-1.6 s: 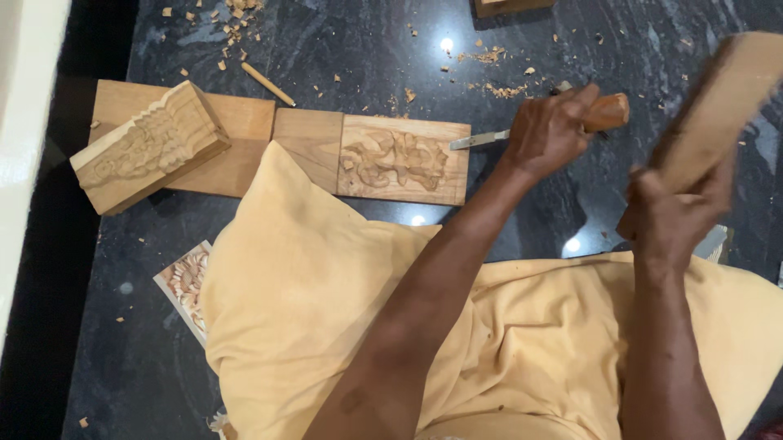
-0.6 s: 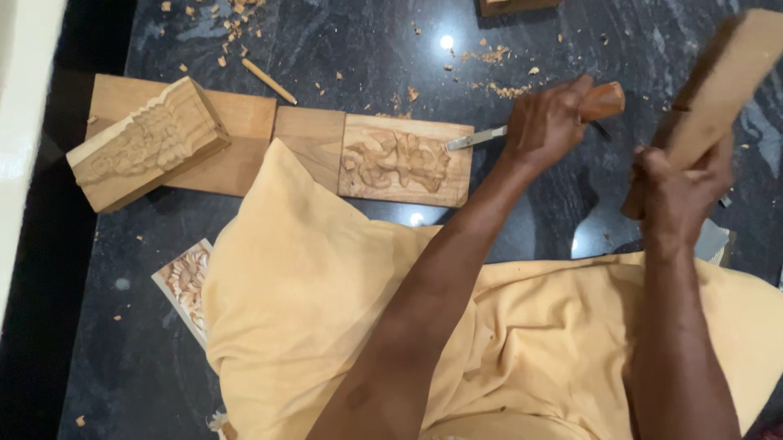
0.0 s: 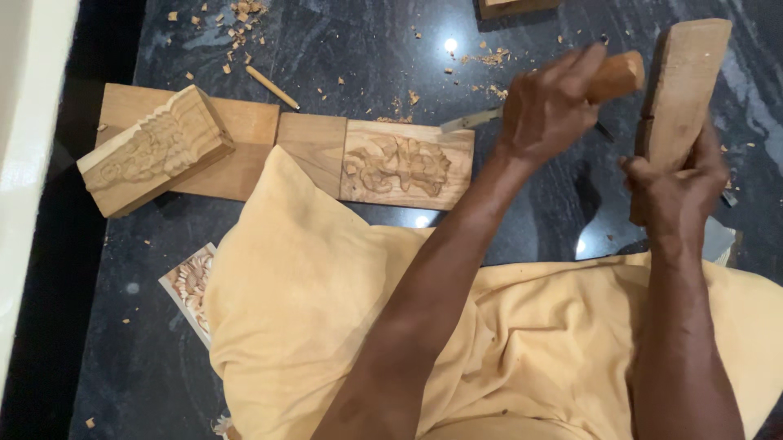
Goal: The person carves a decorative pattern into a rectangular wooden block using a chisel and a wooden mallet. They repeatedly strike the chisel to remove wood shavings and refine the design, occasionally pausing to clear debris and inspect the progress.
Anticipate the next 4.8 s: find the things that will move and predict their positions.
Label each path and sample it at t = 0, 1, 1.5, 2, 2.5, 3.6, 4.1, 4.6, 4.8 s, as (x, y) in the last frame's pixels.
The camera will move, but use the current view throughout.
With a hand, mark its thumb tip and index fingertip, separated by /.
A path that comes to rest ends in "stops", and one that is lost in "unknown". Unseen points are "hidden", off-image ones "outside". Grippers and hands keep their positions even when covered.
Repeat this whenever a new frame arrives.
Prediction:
flat chisel with orange-brown wooden handle: (543, 98) (531, 122) (528, 129) (546, 135) (532, 128) (530, 119) (568, 138) (543, 142) (544, 137)
flat wooden mallet: (677, 112) (649, 119) (640, 140) (704, 140) (654, 136) (647, 125) (718, 134) (724, 159) (727, 154)
left hand: (590, 84)/(599, 60) (578, 112)/(584, 92) (571, 126)/(579, 106) (584, 137)/(601, 121) (579, 121)/(587, 98) (573, 116)/(581, 89) (613, 143)/(628, 119) (608, 145)/(605, 111) (604, 136)/(599, 110)
right hand: (626, 161)/(671, 109) (628, 165)/(658, 124) (606, 188)/(640, 138) (651, 185)/(684, 149) (626, 192)/(672, 131) (610, 178)/(662, 117) (656, 182)/(701, 140) (665, 202)/(717, 157) (666, 202)/(722, 157)

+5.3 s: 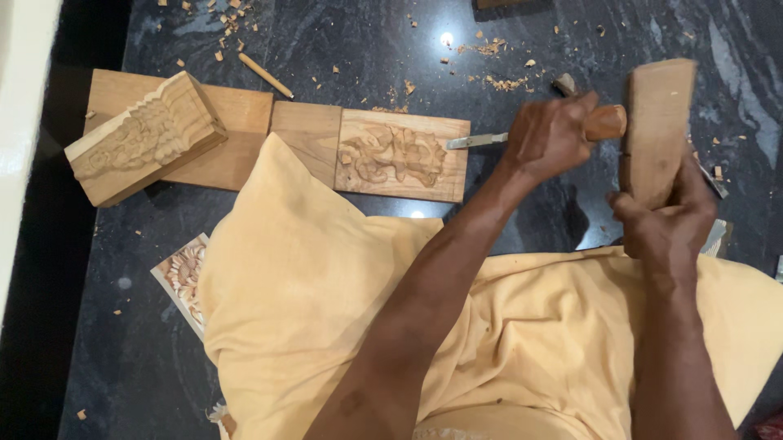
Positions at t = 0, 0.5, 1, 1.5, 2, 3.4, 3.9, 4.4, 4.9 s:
flat chisel with orange-brown wooden handle: (537, 132) (533, 131) (533, 132) (543, 136) (542, 134) (564, 136) (537, 159) (530, 165) (402, 81)
flat wooden mallet: (656, 147) (648, 148) (657, 148) (706, 147) (683, 143) (706, 147) (740, 187) (666, 198) (602, 196)
left hand: (578, 128)/(596, 101) (574, 125)/(589, 105) (578, 134)/(588, 119) (587, 135)/(599, 107) (585, 132)/(600, 95) (611, 145)/(624, 106) (593, 172)/(592, 148) (573, 175)/(585, 153) (439, 44)/(424, 25)
right hand: (621, 193)/(660, 143) (615, 191)/(650, 142) (622, 192)/(654, 147) (651, 193)/(696, 145) (630, 197)/(674, 140) (651, 193)/(691, 152) (665, 233)/(717, 194) (613, 240)/(666, 193) (580, 239)/(613, 191)

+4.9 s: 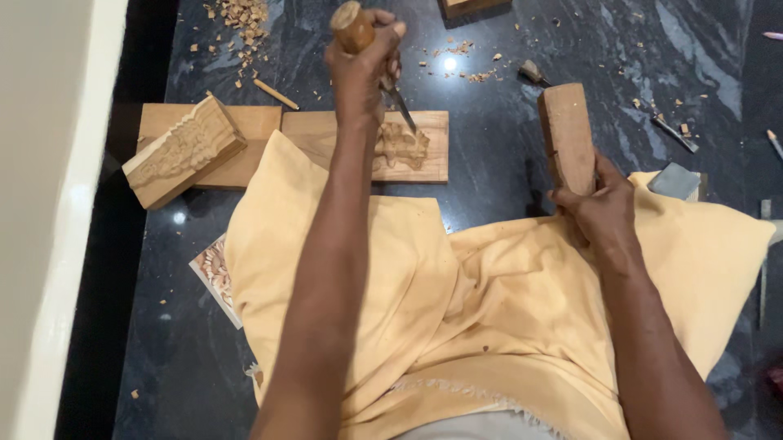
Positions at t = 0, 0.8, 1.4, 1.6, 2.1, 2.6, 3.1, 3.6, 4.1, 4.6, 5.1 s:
flat chisel with orange-brown wooden handle: (377, 68) (508, 147) (507, 142) (504, 145) (524, 149) (522, 143) (519, 144) (531, 149) (522, 152) (520, 150) (510, 147)
flat wooden mallet: (569, 153) (659, 153) (639, 145) (619, 149) (660, 147) (656, 151) (658, 152) (686, 176) (627, 154) (675, 170) (608, 154)
left hand: (401, 34)/(389, 23) (546, 150)/(551, 134) (545, 146)/(548, 129) (540, 150)/(550, 125) (572, 150)/(578, 121) (563, 142)/(569, 121) (558, 149)/(564, 122) (573, 149)/(586, 125) (561, 156)/(567, 137) (557, 152)/(568, 128) (549, 151)/(555, 133)
right hand: (554, 193)/(580, 148) (617, 188)/(638, 169) (585, 194)/(628, 154) (564, 195)/(612, 146) (601, 193)/(638, 159) (604, 190)/(640, 160) (593, 192)/(633, 152) (640, 189)/(691, 168) (611, 203)/(651, 171) (616, 191)/(645, 174) (586, 200)/(613, 157)

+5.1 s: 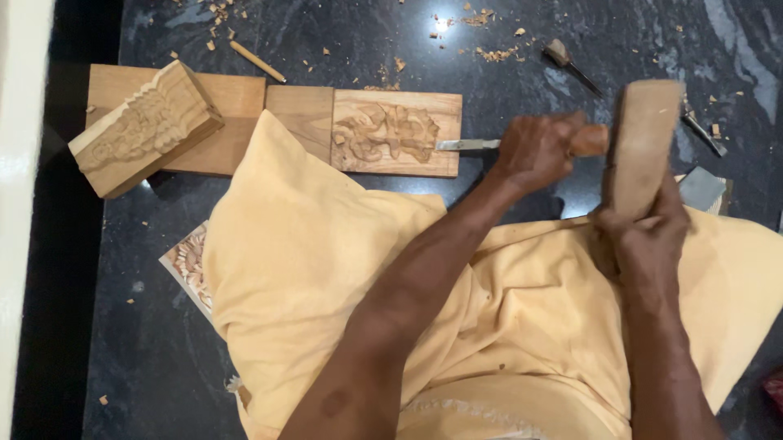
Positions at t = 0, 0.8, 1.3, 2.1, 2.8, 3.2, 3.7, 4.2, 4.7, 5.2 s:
flat chisel with orange-brown wooden handle: (524, 143) (538, 133) (536, 129) (537, 128) (536, 129) (528, 128) (571, 150) (533, 154) stops
flat wooden mallet: (640, 164) (724, 187) (710, 132) (715, 176) (692, 119) (702, 123) (724, 141) (737, 175) (702, 171) (639, 176)
left hand: (567, 150)/(578, 131) (581, 133)/(601, 100) (578, 130)/(595, 92) (581, 125)/(596, 87) (576, 130)/(592, 88) (568, 131)/(583, 91) (635, 166)/(633, 143) (590, 160)/(585, 144) (584, 156)/(587, 138) (572, 155)/(584, 136)
right hand: (608, 212)/(646, 168) (672, 200)/(729, 183) (635, 185)/(685, 145) (677, 184)/(734, 161) (630, 177)/(670, 145) (625, 176)/(684, 129) (656, 191)/(704, 154) (664, 211)/(723, 185) (632, 213)/(693, 174) (602, 222)/(645, 177)

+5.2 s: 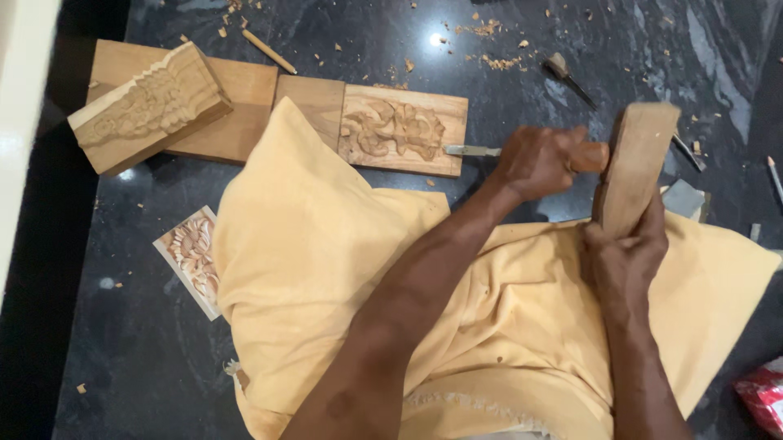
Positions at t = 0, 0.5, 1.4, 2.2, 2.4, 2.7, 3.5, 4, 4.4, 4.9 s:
flat chisel with orange-brown wooden handle: (527, 154) (524, 155) (528, 175) (533, 168) (534, 168) (535, 167) (528, 165) (528, 164) (525, 161) (525, 154)
flat wooden mallet: (631, 181) (629, 183) (719, 214) (732, 259) (734, 259) (714, 206) (642, 199) (709, 223) (628, 192) (624, 187)
left hand: (568, 161)/(580, 143) (566, 163)/(575, 149) (580, 198)/(580, 174) (582, 182)/(590, 159) (587, 181)/(589, 158) (580, 177)/(585, 162) (570, 174)/(581, 159) (565, 171)/(577, 157) (559, 168)/(573, 152) (555, 160)/(570, 140)
right hand: (596, 224)/(636, 183) (592, 220)/(638, 175) (641, 250)/(712, 222) (689, 251)/(726, 254) (694, 250)/(722, 258) (636, 247)/(696, 218) (605, 235)/(646, 201) (650, 224)/(698, 207) (597, 232)/(646, 192) (585, 229)/(647, 181)

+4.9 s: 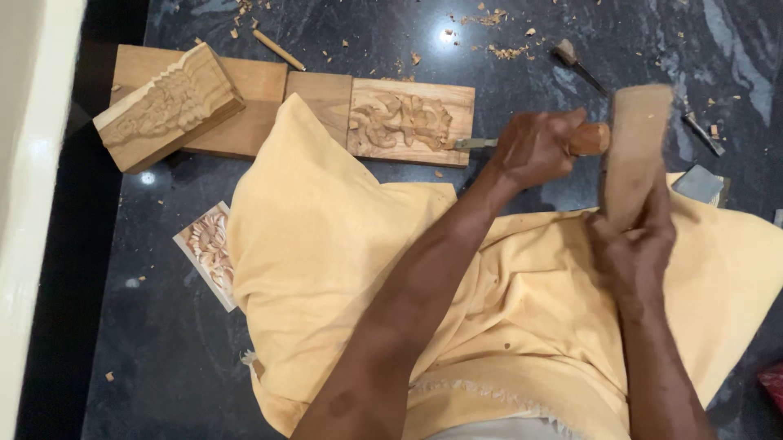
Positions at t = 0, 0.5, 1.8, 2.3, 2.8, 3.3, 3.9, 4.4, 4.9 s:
flat chisel with orange-brown wooden handle: (532, 141) (543, 180) (523, 161) (530, 162) (517, 180) (501, 186) (507, 134) (347, 52) (357, 52)
flat wooden mallet: (634, 169) (707, 182) (635, 192) (671, 206) (674, 224) (641, 235) (632, 182) (550, 125) (552, 134)
left hand: (564, 145)/(578, 125) (581, 196)/(608, 172) (560, 177)/(576, 157) (557, 187)/(584, 173) (546, 203)/(566, 195) (531, 213)/(544, 206) (549, 155)/(542, 148) outside outside
right hand: (594, 213)/(657, 161) (641, 222)/(697, 184) (594, 237)/(651, 196) (605, 243)/(672, 205) (609, 262)/(677, 219) (580, 279)/(652, 236) (594, 223)/(635, 173) (551, 170)/(575, 135) (430, 182)/(439, 144)

